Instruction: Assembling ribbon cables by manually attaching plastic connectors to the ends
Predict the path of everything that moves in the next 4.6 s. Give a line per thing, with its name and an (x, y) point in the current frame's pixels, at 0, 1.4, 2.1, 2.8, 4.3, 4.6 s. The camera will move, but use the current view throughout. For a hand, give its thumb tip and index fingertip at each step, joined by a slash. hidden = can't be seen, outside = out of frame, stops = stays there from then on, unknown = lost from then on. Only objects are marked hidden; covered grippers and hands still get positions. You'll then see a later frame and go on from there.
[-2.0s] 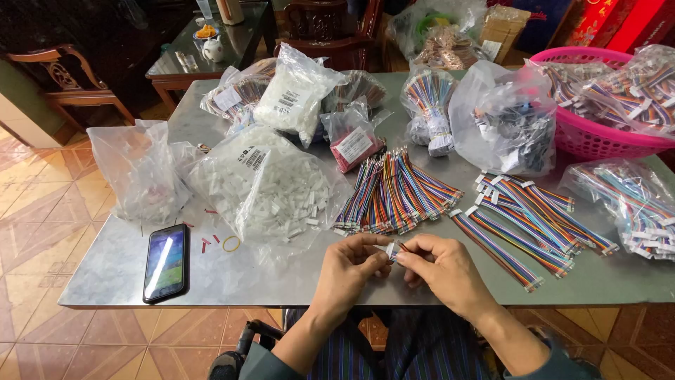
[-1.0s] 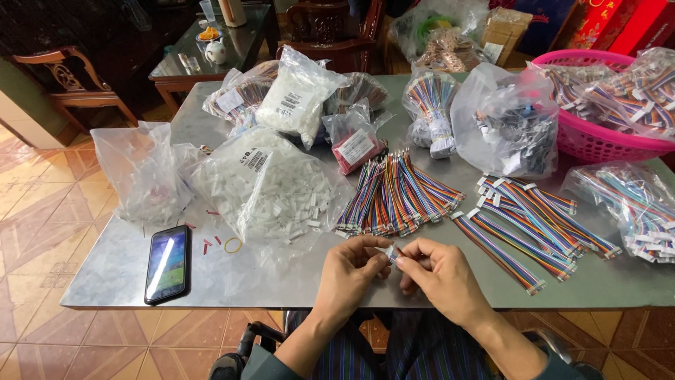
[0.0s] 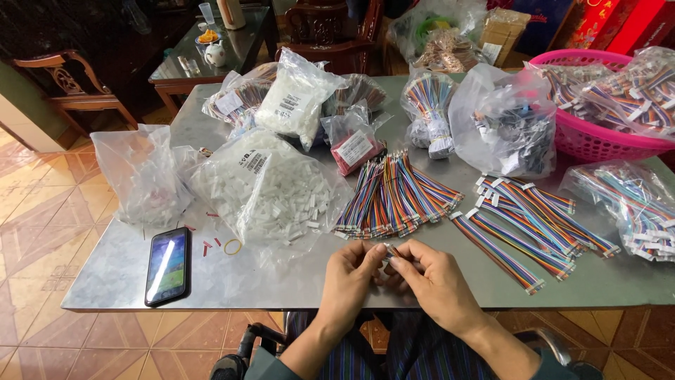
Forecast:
rainbow ribbon cable: (401, 261) (418, 297) (408, 265) (411, 256) (411, 319) (412, 316)
small white plastic connector: (386, 248) (385, 249) (388, 245) (404, 199) hidden hidden
left hand: (384, 245)/(383, 263) (388, 256)/(390, 247) (386, 247)/(388, 255) (428, 299)/(426, 307) (397, 264)/(393, 266) (398, 260)/(391, 264)
right hand: (391, 261)/(389, 271) (396, 261)/(403, 273) (390, 263)/(392, 273) (427, 241)/(409, 248) (390, 274)/(399, 284) (392, 274)/(401, 286)

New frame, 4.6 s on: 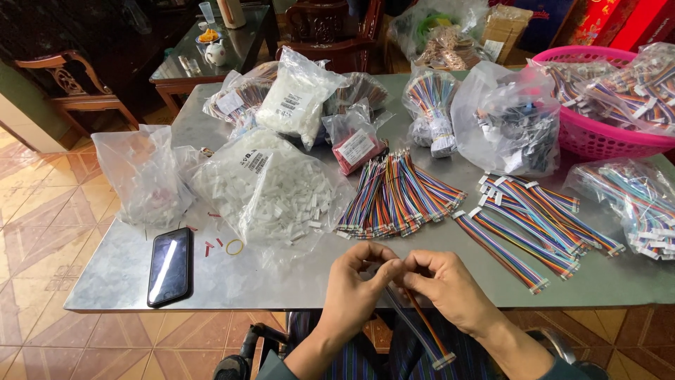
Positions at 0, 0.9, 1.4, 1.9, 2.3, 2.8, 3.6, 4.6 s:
rainbow ribbon cable: (416, 317) (437, 307) (435, 310) (438, 310) (436, 312) (433, 308) (415, 282) hidden
left hand: (400, 261)/(394, 264) (386, 255)/(391, 248) (388, 257)/(393, 250) (395, 261)/(396, 252) (398, 263)/(396, 251) (394, 260)/(393, 250) (395, 262)/(394, 252) (393, 253)/(397, 253)
right hand: (394, 274)/(404, 287) (408, 260)/(405, 265) (405, 260)/(403, 266) (409, 259)/(410, 270) (409, 260)/(414, 272) (406, 260)/(407, 276) (404, 261)/(408, 275) (435, 200)/(434, 196)

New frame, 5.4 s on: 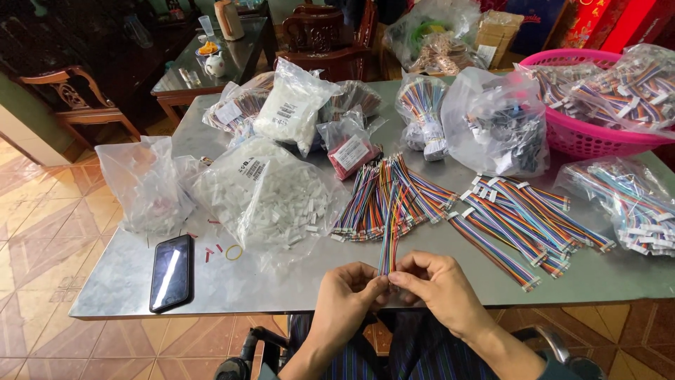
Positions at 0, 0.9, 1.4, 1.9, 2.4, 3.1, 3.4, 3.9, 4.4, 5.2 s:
rainbow ribbon cable: (389, 237) (405, 246) (414, 251) (431, 265) (422, 305) (414, 299) (435, 285) (431, 288) (432, 270) (422, 264)
small white plastic connector: hidden hidden hidden hidden hidden hidden hidden hidden (375, 246) (388, 252)
left hand: (388, 277)/(383, 290) (393, 280)/(391, 294) (406, 291)/(401, 301) (425, 309)/(421, 317) (399, 266)/(393, 261) (384, 254)/(383, 265) (329, 243)/(333, 241) (345, 249)/(335, 247) (372, 242)/(378, 242) (385, 248)/(391, 242)
right hand: (389, 277)/(395, 284) (387, 274)/(388, 273) (398, 261)/(399, 262) (421, 241)/(421, 240) (393, 268)/(399, 279) (389, 269)/(382, 270) (405, 256)/(404, 261) (400, 260)/(400, 267) (406, 256)/(404, 260) (401, 262)/(405, 276)

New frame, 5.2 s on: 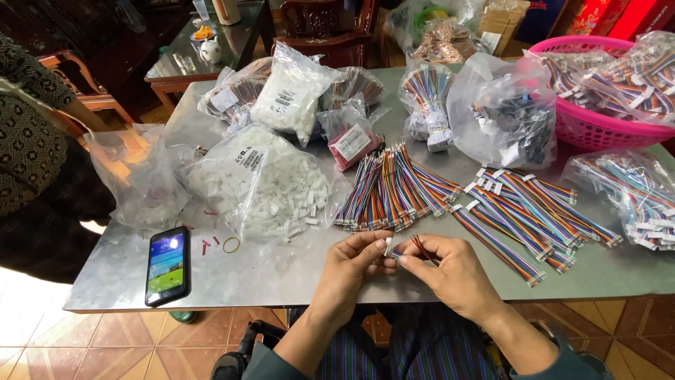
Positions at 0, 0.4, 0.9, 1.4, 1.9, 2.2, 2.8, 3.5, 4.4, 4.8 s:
rainbow ribbon cable: (424, 259) (423, 257) (422, 258) (418, 256) (414, 258) (414, 258) (410, 258) (409, 258) (417, 281) (423, 294)
left hand: (385, 242)/(391, 236) (389, 248)/(394, 237) (388, 255)/(393, 241) (388, 253)/(392, 241) (388, 253)/(394, 240) (388, 253)/(394, 241) (388, 252)/(392, 242) (387, 253)/(391, 244) (382, 243)/(381, 263) (384, 245)/(380, 263)
right hand: (402, 257)/(406, 271) (405, 257)/(413, 272) (403, 260)/(412, 273) (402, 255)/(417, 272) (398, 258)/(389, 259) (398, 256)/(395, 267) (394, 260)/(394, 271) (394, 258)/(396, 273) (389, 259)/(388, 272) (392, 257)/(397, 271)

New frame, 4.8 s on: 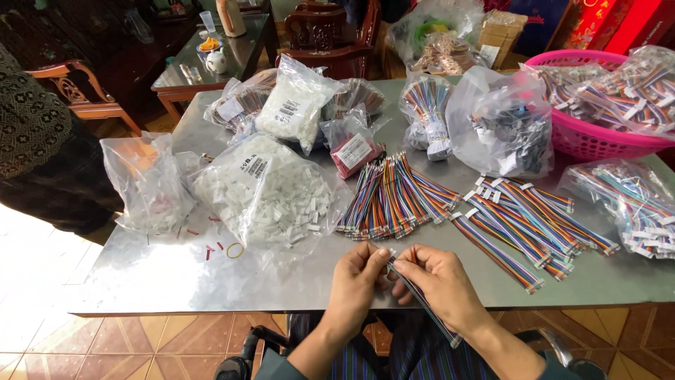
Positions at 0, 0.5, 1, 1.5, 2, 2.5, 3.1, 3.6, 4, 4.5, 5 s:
rainbow ribbon cable: (424, 299) (421, 293) (394, 235) (406, 249) (425, 273) (419, 311) (430, 300) (432, 309) (433, 308) (438, 313) (433, 317)
small white plastic connector: (391, 252) (396, 242) (384, 187) (402, 196) (412, 219) (398, 240) (382, 264) (384, 256) stops
left hand: (386, 251)/(382, 267) (387, 248)/(392, 258) (413, 281)/(412, 287) (422, 297)/(417, 302) (436, 314)/(414, 316) (388, 258)/(385, 266) (382, 264)/(384, 261) (382, 256)/(386, 249) (384, 256)/(388, 252) (391, 263)/(391, 256) (390, 262)/(390, 255)
right hand: (394, 262)/(399, 276) (394, 256)/(386, 261) (401, 269)/(397, 263) (411, 252)/(410, 255) (427, 238)/(424, 238) (389, 273)/(393, 282) (406, 254)/(404, 260) (399, 263)/(399, 269) (399, 260)/(399, 270) (403, 259)/(405, 272) (400, 263)/(405, 276)

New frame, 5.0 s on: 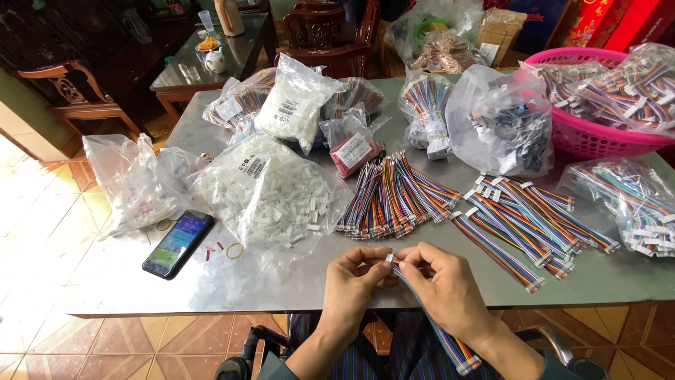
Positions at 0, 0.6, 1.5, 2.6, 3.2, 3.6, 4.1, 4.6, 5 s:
rainbow ribbon cable: (435, 318) (433, 306) (427, 288) (482, 229) (487, 226) (487, 226) (487, 226) (487, 226) hidden
small white plastic connector: (389, 258) (389, 255) (381, 243) (456, 193) (464, 187) (464, 187) (464, 187) (464, 187) hidden
black smartphone: (178, 244) (178, 244) (178, 244) (195, 252) stops
left hand: (391, 263)/(391, 255) (390, 261)/(390, 252) (377, 246)/(378, 236) (213, 285)/(187, 269) (217, 301)/(193, 279) (218, 300)/(193, 280) (232, 299)/(197, 275) (228, 297)/(186, 281) (234, 296)/(194, 274)
right hand: (402, 264)/(406, 276) (400, 260)/(404, 272) (393, 264)/(396, 268) (465, 200)/(472, 188) (375, 231)/(376, 223) (364, 212)/(378, 215) (366, 209)/(395, 211) (389, 203)/(391, 207) (428, 204)/(439, 208)

